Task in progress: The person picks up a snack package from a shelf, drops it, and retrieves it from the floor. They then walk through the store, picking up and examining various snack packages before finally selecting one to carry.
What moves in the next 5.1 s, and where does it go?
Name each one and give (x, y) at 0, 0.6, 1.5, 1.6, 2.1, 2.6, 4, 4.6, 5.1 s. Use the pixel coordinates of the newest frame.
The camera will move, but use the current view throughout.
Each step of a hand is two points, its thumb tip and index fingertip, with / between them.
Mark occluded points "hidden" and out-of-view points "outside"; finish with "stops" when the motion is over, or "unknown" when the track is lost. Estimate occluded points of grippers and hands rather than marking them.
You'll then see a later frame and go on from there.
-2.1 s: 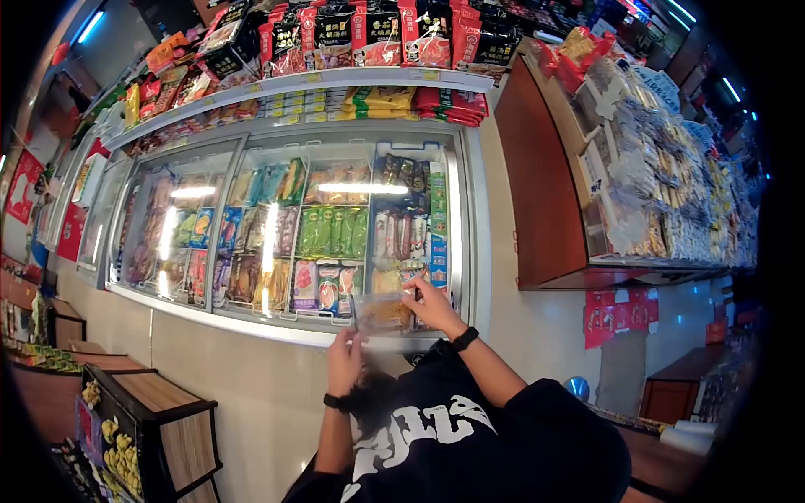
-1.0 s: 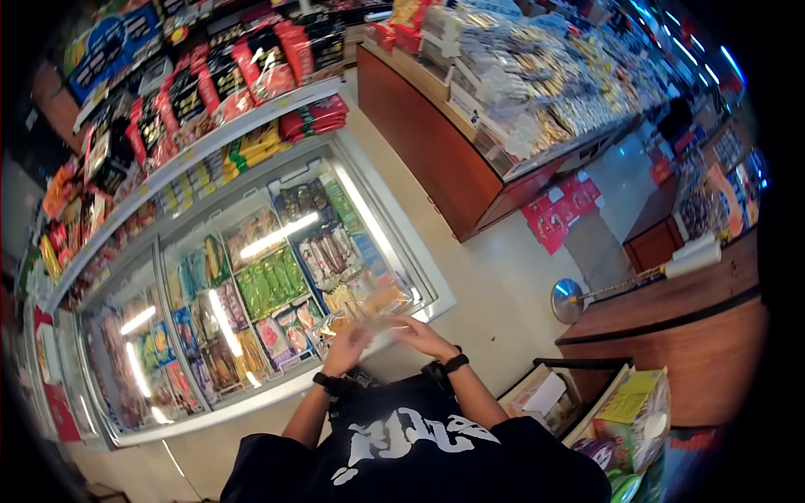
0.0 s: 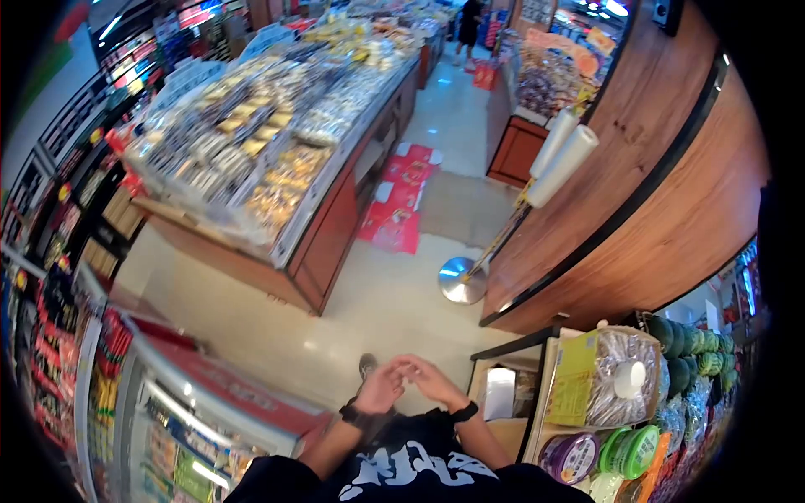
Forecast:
clear-wrapped brown toast snack: hidden hidden hidden hidden (330, 63) (330, 63) (333, 54) (363, 59) (360, 63)
left hand: (391, 364)/(398, 366) (380, 164)/(407, 181) (358, 96)/(370, 112) (355, 91)/(367, 106) (342, 83)/(357, 89) (329, 78)/(339, 76) (349, 54)/(352, 57) (361, 54)/(357, 58) (362, 53)/(356, 60)
right hand: (404, 371)/(395, 364) (431, 200)/(430, 196) (450, 91)/(429, 98) (447, 87)/(425, 93) (416, 65)/(402, 73) (379, 70)/(375, 73) (346, 47)/(347, 48) (370, 51)/(364, 55) (366, 57)/(360, 63)

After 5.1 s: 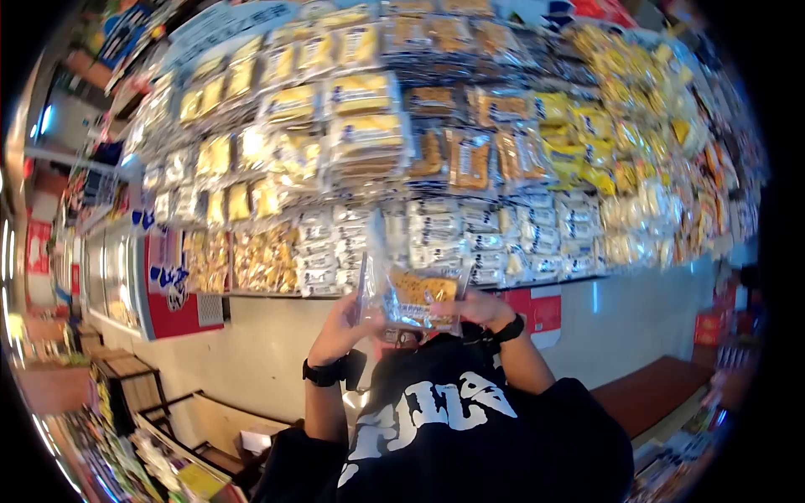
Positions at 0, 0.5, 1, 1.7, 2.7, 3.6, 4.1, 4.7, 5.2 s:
clear-wrapped brown toast snack: (415, 293) (245, 376) (232, 431) (146, 365) (119, 401) (107, 396) (103, 379) (92, 370) (92, 340)
left hand: (382, 319)/(383, 295) (243, 398)/(243, 379) (243, 445)/(241, 431) (157, 373)/(166, 372) (128, 404)/(133, 402) (113, 395)/(119, 398) (112, 380)/(118, 385) (104, 376)/(107, 374) (103, 349)/(105, 345)
right hand: (433, 309)/(416, 291) (279, 376)/(275, 364) (251, 422)/(258, 416) (161, 363)/(167, 364) (126, 384)/(127, 382) (117, 384)/(120, 386) (109, 368)/(112, 368) (101, 369)/(104, 367) (106, 343)/(108, 339)

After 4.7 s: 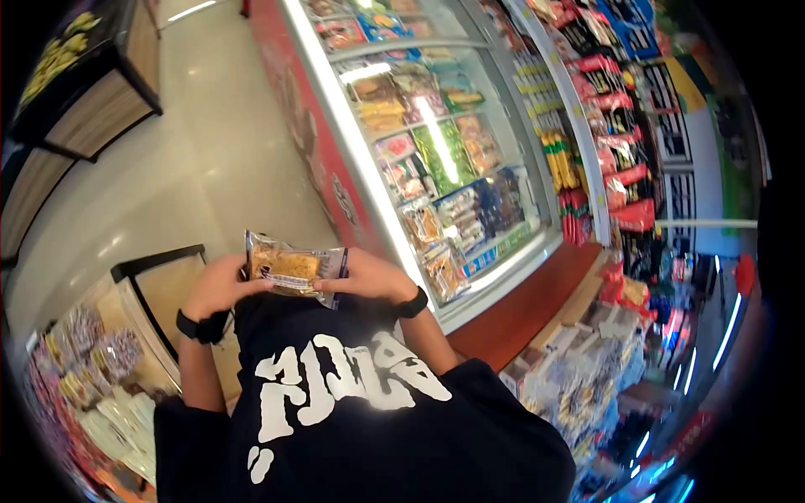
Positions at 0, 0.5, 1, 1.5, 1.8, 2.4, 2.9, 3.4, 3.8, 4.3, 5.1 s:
clear-wrapped brown toast snack: (291, 267) (429, 191) (502, 238) (458, 278) (456, 276) (425, 327) hidden hidden hidden hidden hidden
left hand: (270, 286)/(263, 267) (362, 221)/(361, 203) (433, 221)/(440, 209) (419, 231)/(425, 225) (417, 243)/(423, 237) (350, 372)/(353, 368) (282, 448)/(281, 443) (342, 496)/(333, 493) (366, 478)/(364, 479) (386, 482)/(386, 483) outside
right hand: (319, 289)/(310, 271) (397, 242)/(401, 237) (452, 253)/(455, 252) (425, 311)/(421, 307) (362, 341)/(360, 336) (313, 436)/(316, 429) (277, 459)/(277, 446) (307, 470)/(309, 451) (348, 500)/(331, 481) outside outside

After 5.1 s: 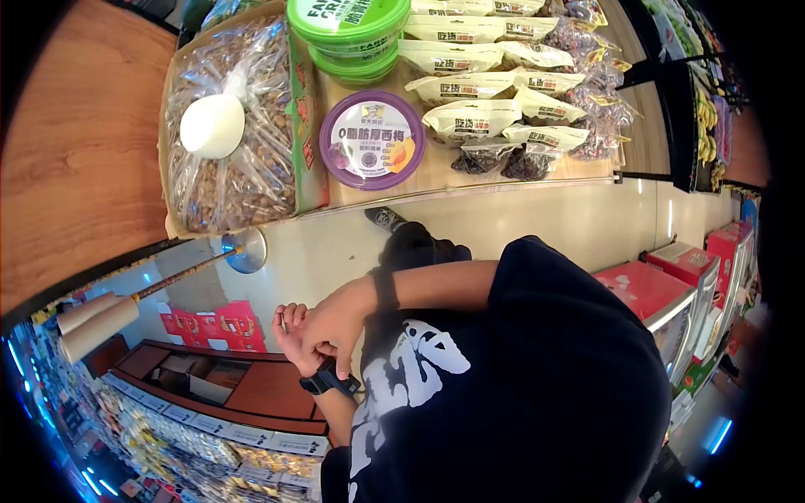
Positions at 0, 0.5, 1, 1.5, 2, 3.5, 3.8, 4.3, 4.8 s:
left hand: (274, 310)/(279, 310) (257, 273)/(265, 275) (248, 274)/(255, 275) (248, 266)/(256, 271) (259, 269)/(265, 273) (271, 386)/(278, 380) (261, 393)/(265, 388) (222, 425)/(220, 422) (238, 448)/(235, 447)
right hand: (346, 377)/(331, 355) (348, 317)/(331, 304) (336, 302)/(321, 295) (325, 294)/(312, 286) (329, 304)/(322, 293) (312, 443)/(308, 428) (294, 450)/(289, 434) (215, 446)/(214, 439) (204, 460)/(203, 456)

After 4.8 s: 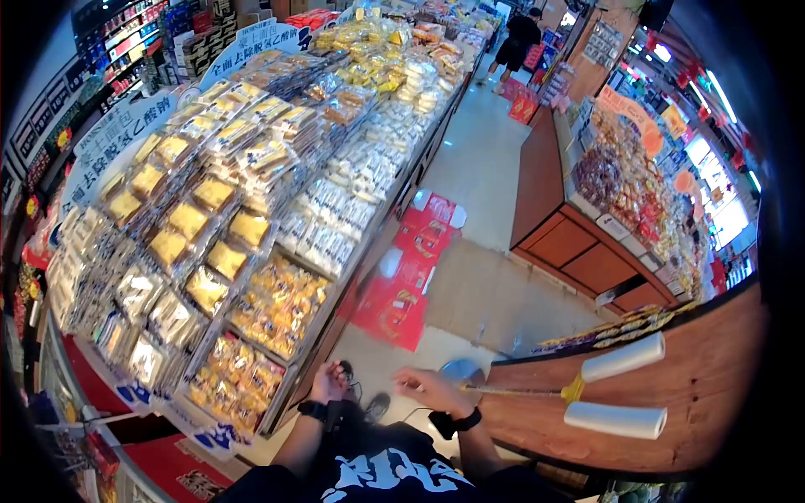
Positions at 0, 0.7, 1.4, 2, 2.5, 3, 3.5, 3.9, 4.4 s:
clear-wrapped brown toast snack: hidden (341, 109) (341, 109) (341, 109) (341, 109) (378, 114) (400, 125) (394, 150) (411, 252)
left hand: (331, 362)/(338, 364) (402, 228)/(407, 230) (415, 152)/(419, 155) (354, 109)/(362, 117) (353, 118)/(353, 124) (402, 100)/(403, 101) (416, 106)/(421, 115) (398, 152)/(403, 153) (436, 255)/(428, 258)
right hand: (399, 392)/(397, 380) (454, 274)/(447, 272) (470, 137)/(464, 143) (417, 98)/(414, 105) (402, 88)/(399, 94) (388, 95)/(390, 104) (409, 106)/(407, 112) (410, 121)/(404, 125) (421, 215)/(410, 230)

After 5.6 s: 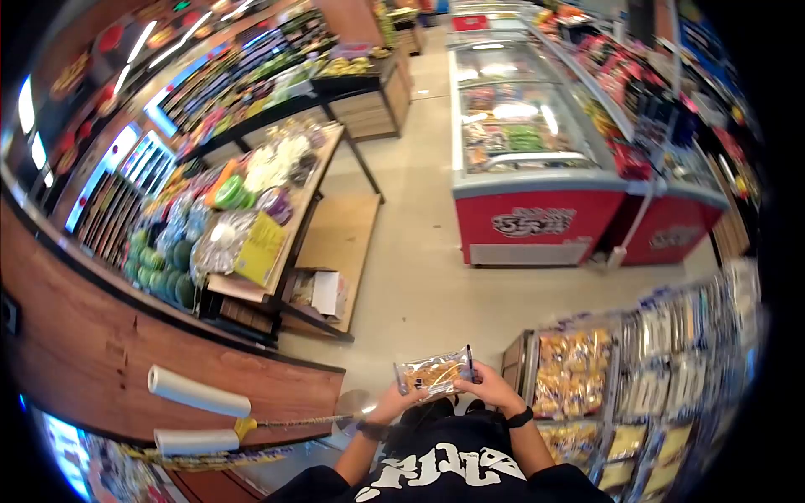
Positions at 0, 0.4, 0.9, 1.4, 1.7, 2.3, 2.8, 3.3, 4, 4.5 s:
clear-wrapped brown toast snack: (435, 375) (441, 289) (428, 222) (409, 192) (422, 160) (478, 159) (478, 136) hidden hidden hidden
left hand: (428, 392)/(426, 379) (431, 298)/(430, 286) (403, 206)/(405, 205) (393, 175)/(394, 176) (404, 141)/(408, 142) (459, 136)/(466, 137) (470, 127)/(473, 130) (473, 163)/(466, 169) (413, 225)/(407, 226) (465, 252)/(454, 254)
right hand: (456, 383)/(455, 370) (449, 273)/(452, 267) (427, 205)/(435, 209) (415, 179)/(421, 180) (429, 150)/(433, 148) (475, 147)/(482, 153) (466, 179)/(464, 185) (336, 209)/(342, 212) unknown

